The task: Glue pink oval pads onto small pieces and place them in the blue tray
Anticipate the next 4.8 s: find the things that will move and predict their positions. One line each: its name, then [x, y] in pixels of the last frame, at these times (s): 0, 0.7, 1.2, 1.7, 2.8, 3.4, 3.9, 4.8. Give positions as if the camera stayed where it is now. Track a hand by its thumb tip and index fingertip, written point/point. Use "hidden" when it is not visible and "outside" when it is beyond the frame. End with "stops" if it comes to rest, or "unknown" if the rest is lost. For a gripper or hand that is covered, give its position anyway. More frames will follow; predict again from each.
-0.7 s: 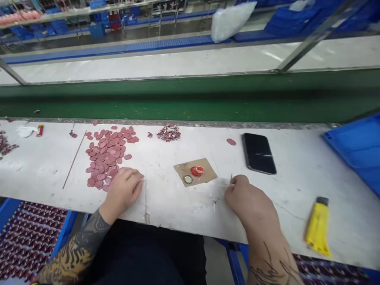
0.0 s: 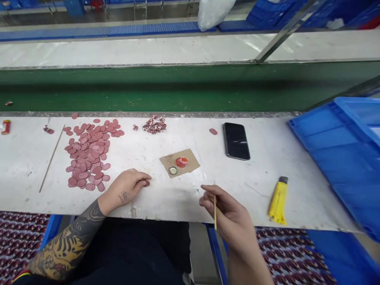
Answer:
thin wooden glue stick: [215, 212] [197, 176] [193, 174] [199, 181] [183, 189] [177, 189] [198, 176] [184, 190]
pink oval pad: hidden [150, 182] [158, 187] [159, 189] stops
left hand: [144, 180]/[150, 179] [151, 180]/[158, 182] [157, 189]/[159, 183] [159, 191]/[159, 188] stops
right hand: [205, 199]/[201, 188] [185, 174]/[181, 173] [181, 173]/[178, 173] [182, 177]/[180, 177] [170, 188]/[167, 188] [166, 188]/[162, 189] [184, 175]/[183, 174] [171, 189]/[168, 189]

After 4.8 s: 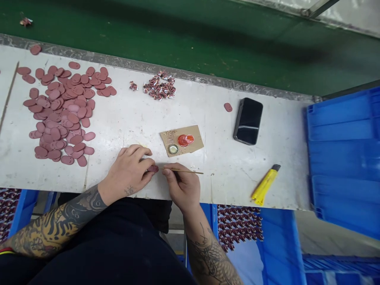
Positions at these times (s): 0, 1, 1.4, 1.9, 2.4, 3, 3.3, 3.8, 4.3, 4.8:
thin wooden glue stick: [182, 171] [202, 153] [199, 153] [180, 170] [173, 171] [197, 163] [184, 154] stops
pink oval pad: [154, 169] [153, 168] [154, 168] [154, 169] [153, 168] [154, 168] [152, 168] [152, 169] [151, 167] [152, 201]
small dark red and white figurine: [26, 22] [26, 22] [26, 22] [26, 22] [26, 22] [26, 22] [26, 22] [104, 33] [102, 61] [168, 229]
left hand: [153, 169]/[152, 168] [154, 168]/[152, 168] [154, 169]/[153, 168] [153, 170]/[152, 168] [152, 169]/[152, 167] [152, 168]/[152, 168] [151, 169]/[152, 168] [150, 170]/[151, 168] [149, 167]/[152, 167] [164, 205]/[163, 203]
right hand: [167, 169]/[163, 168] [186, 152]/[182, 151] [182, 151]/[179, 150] [167, 169]/[162, 169] [161, 171]/[156, 171] [207, 153]/[199, 142] [189, 119]/[185, 120] [116, 39]/[111, 40] [118, 84]/[122, 83] [156, 230]/[159, 212]

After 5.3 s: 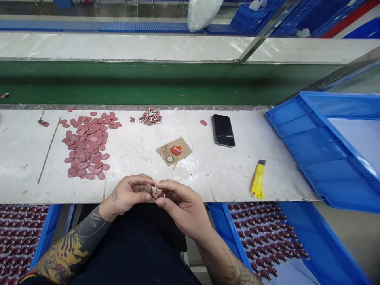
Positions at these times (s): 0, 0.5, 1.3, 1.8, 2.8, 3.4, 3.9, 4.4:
pink oval pad: [153, 195] [151, 189] [148, 183] stops
small dark red and white figurine: [157, 192] [154, 184] [153, 179] stops
left hand: [153, 198]/[155, 185] [152, 189]/[154, 182] [146, 185]/[147, 178] [148, 186]/[149, 179] [149, 189]/[148, 181] [149, 187]/[147, 181] [149, 187]/[147, 180] [147, 186]/[147, 178]
right hand: [155, 200]/[152, 186] [152, 191]/[148, 178] [153, 191]/[151, 173] [152, 191]/[151, 173] [152, 192]/[149, 175] stops

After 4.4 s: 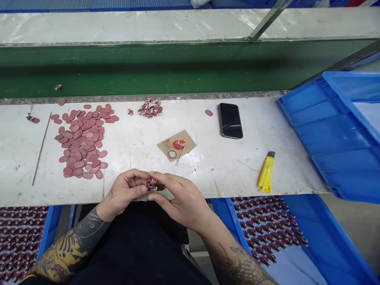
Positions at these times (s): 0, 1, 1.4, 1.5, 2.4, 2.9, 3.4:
pink oval pad: [149, 184] [148, 184] [148, 183] [148, 183] [148, 181] [124, 174] [97, 165]
small dark red and white figurine: [153, 184] [153, 184] [152, 183] [152, 184] [151, 181] [128, 173] [100, 165]
small dark red and white figurine: [58, 87] [58, 87] [58, 87] [58, 87] [58, 87] [58, 87] [102, 84]
left hand: [148, 187]/[148, 178] [150, 190]/[148, 181] [151, 190]/[148, 180] [151, 189]/[148, 180] [146, 184]/[146, 176] [122, 173]/[126, 169] [92, 164]/[99, 163]
right hand: [152, 194]/[148, 175] [156, 188]/[147, 176] [156, 189]/[147, 176] [156, 189]/[147, 176] [159, 189]/[152, 168] [135, 131]/[128, 123] [112, 90]/[110, 91]

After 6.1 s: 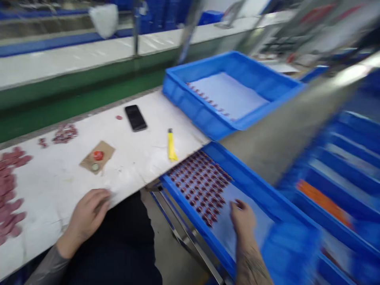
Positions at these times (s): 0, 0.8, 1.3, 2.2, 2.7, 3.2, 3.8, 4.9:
thin wooden glue stick: [104, 168] [109, 167] [113, 166] hidden hidden hidden hidden [120, 176]
cardboard piece with glue caps: [97, 158] [98, 162] [101, 156] [103, 165] [103, 166] [102, 167] [104, 165] [91, 176]
left hand: [104, 205]/[107, 197] [34, 228]/[38, 218] [58, 209]/[64, 201] [91, 183]/[87, 168] [90, 184]/[87, 170] [90, 183]/[87, 170] [91, 183]/[88, 169] [77, 196]/[78, 182]
right hand: [227, 191]/[224, 194] [103, 174]/[101, 179] [104, 166]/[97, 167] [106, 182]/[103, 184] [106, 183]/[102, 184] [107, 183]/[101, 183] [105, 183]/[106, 186] [112, 176]/[117, 176]

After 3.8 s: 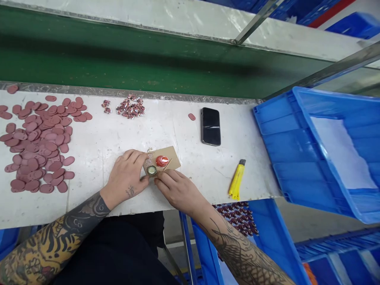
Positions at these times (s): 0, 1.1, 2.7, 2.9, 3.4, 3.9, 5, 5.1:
thin wooden glue stick: hidden [186, 189] [183, 183] [187, 182] [167, 192] [170, 193] [155, 194] [150, 193]
cardboard piece with glue caps: [162, 161] [149, 168] stops
pink oval pad: hidden hidden hidden [83, 120] [110, 161] [115, 187] [125, 193] [126, 193]
left hand: [146, 174]/[149, 159] [131, 182]/[139, 170] [71, 142]/[74, 138] [83, 123]/[85, 121] [109, 163]/[116, 157] [113, 192]/[115, 185] [122, 194]/[124, 191] [123, 195]/[125, 192]
right hand: [161, 183]/[158, 184] [186, 190]/[187, 189] [185, 186]/[183, 182] [187, 185]/[186, 180] [167, 195]/[164, 193] [156, 192]/[154, 189] [143, 193]/[141, 192] [140, 194]/[138, 193]

